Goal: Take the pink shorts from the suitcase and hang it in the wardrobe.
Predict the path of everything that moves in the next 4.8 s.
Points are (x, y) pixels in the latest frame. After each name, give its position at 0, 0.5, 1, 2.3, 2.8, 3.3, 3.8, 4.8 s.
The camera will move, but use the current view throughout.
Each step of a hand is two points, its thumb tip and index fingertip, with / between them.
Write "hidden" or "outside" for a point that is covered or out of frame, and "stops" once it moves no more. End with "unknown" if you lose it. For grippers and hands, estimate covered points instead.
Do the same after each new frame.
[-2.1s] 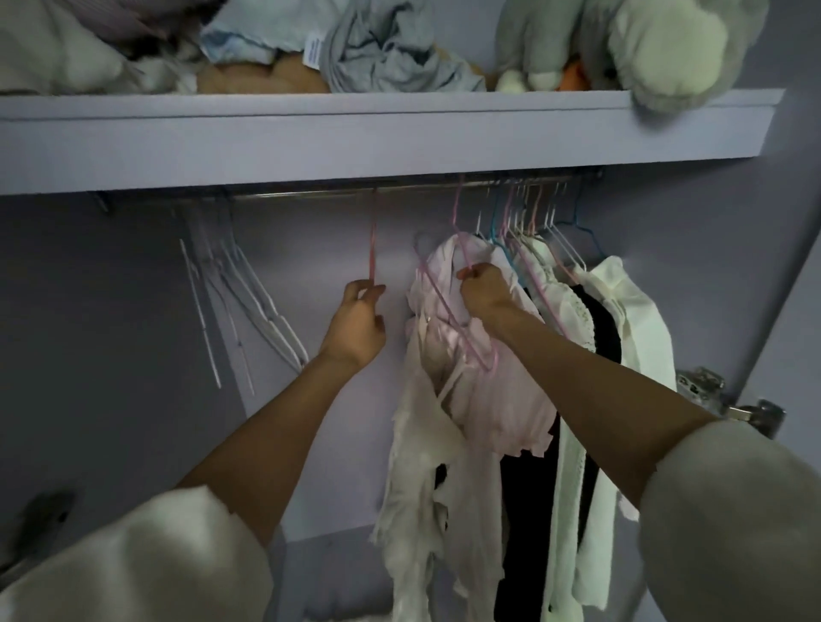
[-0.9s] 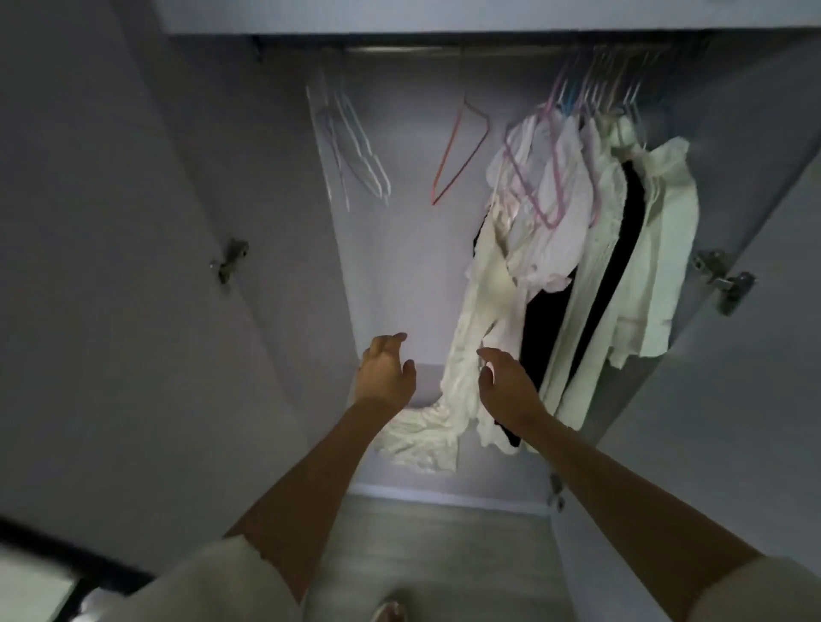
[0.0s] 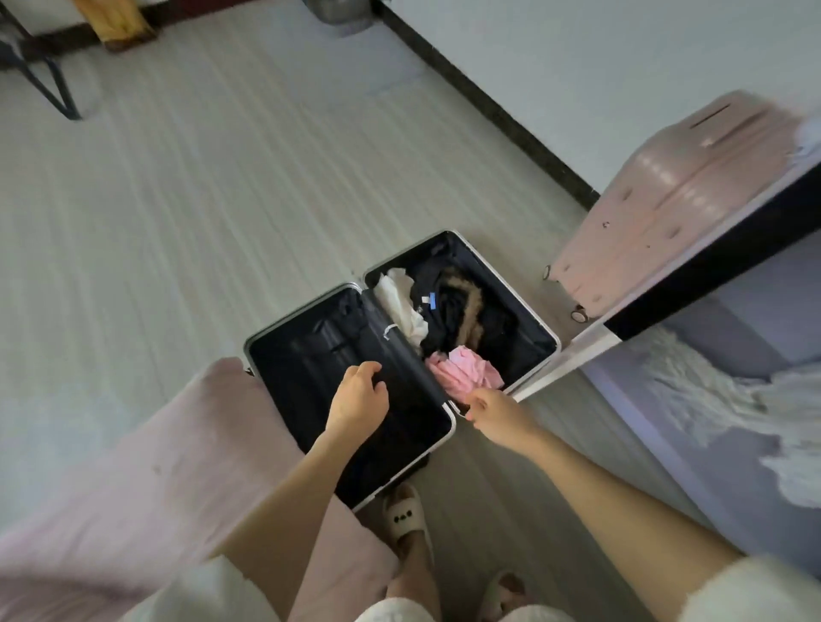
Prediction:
pink checked shorts: (464, 372) (464, 372) (460, 373) (448, 354) (761, 583) outside outside outside
left hand: (381, 380)/(377, 360) (384, 364)/(382, 353) (422, 379)/(419, 360) (467, 351)/(466, 352) outside outside outside outside
right hand: (479, 406)/(477, 423) (461, 378)/(456, 376) (456, 389)/(473, 367) (502, 308)/(498, 315) outside outside unknown

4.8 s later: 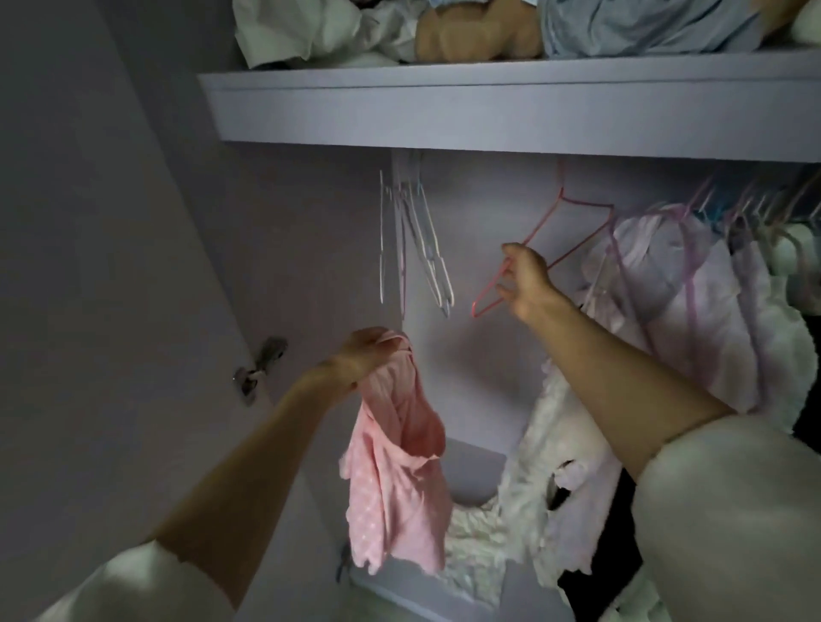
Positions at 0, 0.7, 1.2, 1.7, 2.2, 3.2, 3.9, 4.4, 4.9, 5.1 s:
pink checked shorts: (398, 468) (395, 459) (393, 542) (364, 494) (391, 474) (427, 465) (370, 543) (345, 506) (373, 496) (377, 499)
coral red hanger: (545, 250) (504, 331) (476, 440) (445, 403) (407, 400) (495, 399) (453, 416) (394, 351) (407, 406) (423, 404)
left hand: (399, 338)/(404, 338) (388, 361)/(381, 370) (408, 395)/(406, 399) (388, 388)/(368, 417) (398, 346)/(416, 354) (355, 401)/(364, 397) (378, 401)/(378, 405) (348, 404)/(352, 405) (306, 364)/(313, 366) (291, 375)/(299, 364)
right hand: (498, 249)/(496, 250) (503, 400)/(495, 384) (502, 446)/(505, 467) (472, 426)/(455, 443) (414, 435)/(410, 417) (528, 387)/(524, 396) (469, 430)/(468, 413) (464, 349)/(452, 376) (450, 413)/(451, 436) (479, 405)/(479, 423)

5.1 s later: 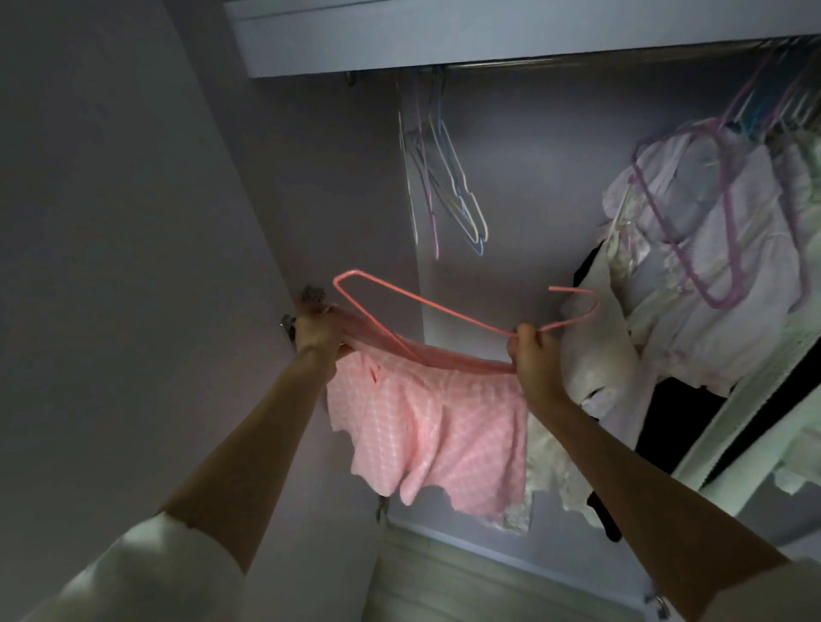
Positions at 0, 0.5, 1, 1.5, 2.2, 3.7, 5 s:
pink checked shorts: (434, 421) (457, 412) (435, 424) (528, 431) (467, 430) (485, 370) (474, 417)
coral red hanger: (462, 340) (482, 326) (490, 355) (498, 339) (513, 309) (503, 307) (492, 324)
left hand: (338, 316)/(345, 304) (351, 313)/(362, 318) (408, 316)/(412, 332) (483, 367)/(474, 366) (423, 323)/(437, 324) (394, 319)/(408, 313) (429, 326)/(424, 334)
right hand: (521, 331)/(526, 344) (534, 295)/(530, 320) (543, 329)/(528, 342) (525, 277)/(517, 302) (542, 317)/(535, 327) (565, 274)/(555, 294) (557, 332)/(552, 328)

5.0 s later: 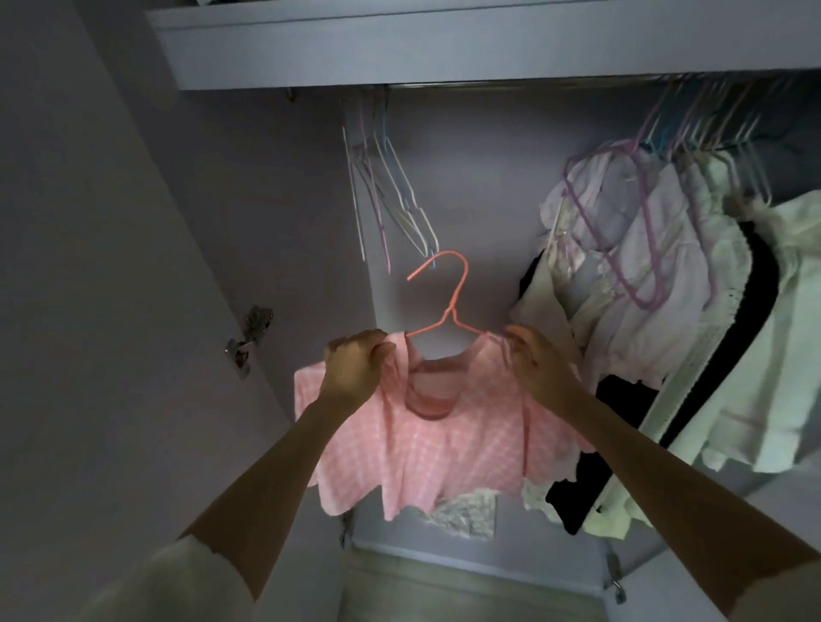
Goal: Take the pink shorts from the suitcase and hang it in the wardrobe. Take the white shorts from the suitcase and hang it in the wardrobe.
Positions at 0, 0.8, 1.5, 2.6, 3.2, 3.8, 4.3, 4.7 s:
pink checked shorts: (436, 430) (549, 420) (581, 288) (596, 255) stops
coral red hanger: (449, 336) (511, 323) (606, 160) (623, 150) stops
left hand: (386, 341)/(381, 349) (461, 328)/(455, 310) (516, 153)/(553, 41) (459, 379)/(456, 322) outside outside outside outside
right hand: (510, 339)/(505, 335) (583, 353)/(590, 355) (642, 215)/(646, 214) (551, 410)/(539, 384) outside outside outside outside

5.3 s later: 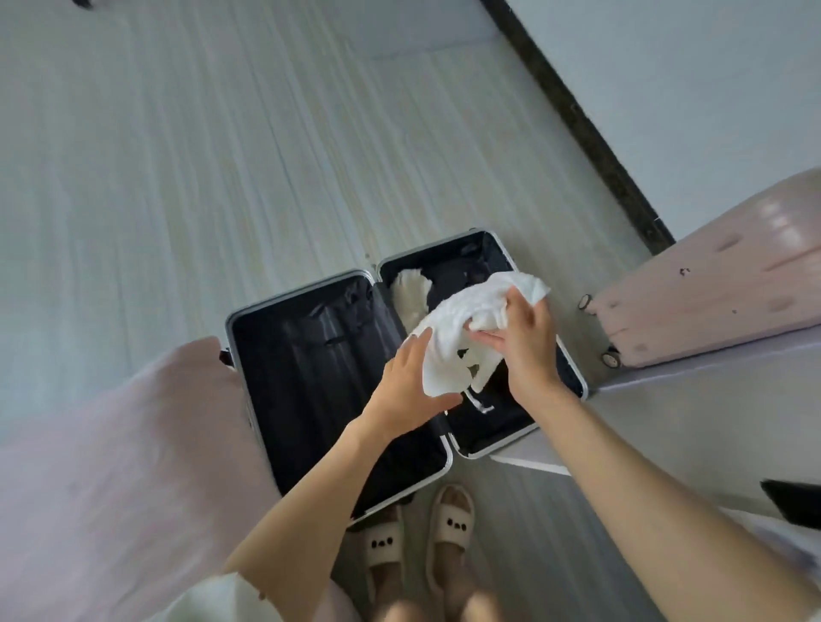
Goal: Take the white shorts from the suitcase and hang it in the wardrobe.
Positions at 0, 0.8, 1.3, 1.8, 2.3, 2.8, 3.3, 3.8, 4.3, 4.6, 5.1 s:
white drawstring shorts: (468, 331) outside outside outside outside outside outside outside outside outside outside
left hand: (460, 396)/(430, 327) outside unknown
right hand: (508, 289)/(497, 275) outside unknown

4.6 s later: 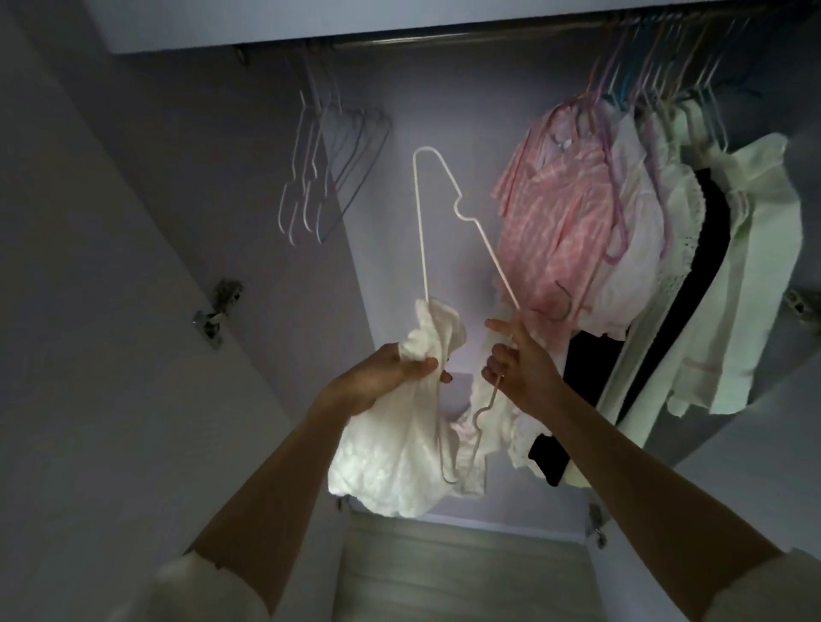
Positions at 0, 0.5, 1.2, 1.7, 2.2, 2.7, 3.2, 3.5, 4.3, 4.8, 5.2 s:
white drawstring shorts: (398, 423) (393, 389) (383, 418) (419, 416) (402, 460) (434, 420) (408, 382) (421, 395) (434, 368) (452, 392) (454, 368)
white notched hanger: (468, 301) (474, 370) (463, 349) (436, 365) (465, 390) (470, 381) (482, 362) (471, 382) (471, 336) (482, 392) (486, 401)
left hand: (438, 359)/(448, 368) (369, 298)/(384, 303) (398, 329)/(407, 341) (415, 298)/(417, 304) (449, 360)/(435, 354) (425, 353)/(417, 347) (368, 294)/(369, 292) (365, 291)/(377, 286) (409, 343)/(415, 347) (397, 308)/(439, 319) (381, 305)/(416, 318)
right hand: (510, 312)/(485, 325) (471, 377)/(467, 372) (496, 318)/(479, 314) (464, 310)/(446, 325) (487, 326)/(471, 319) (498, 323)/(476, 316) (514, 314)/(507, 310) (487, 312)/(467, 314) (512, 275)/(493, 264) (492, 318)/(472, 319) (488, 320)/(476, 328)

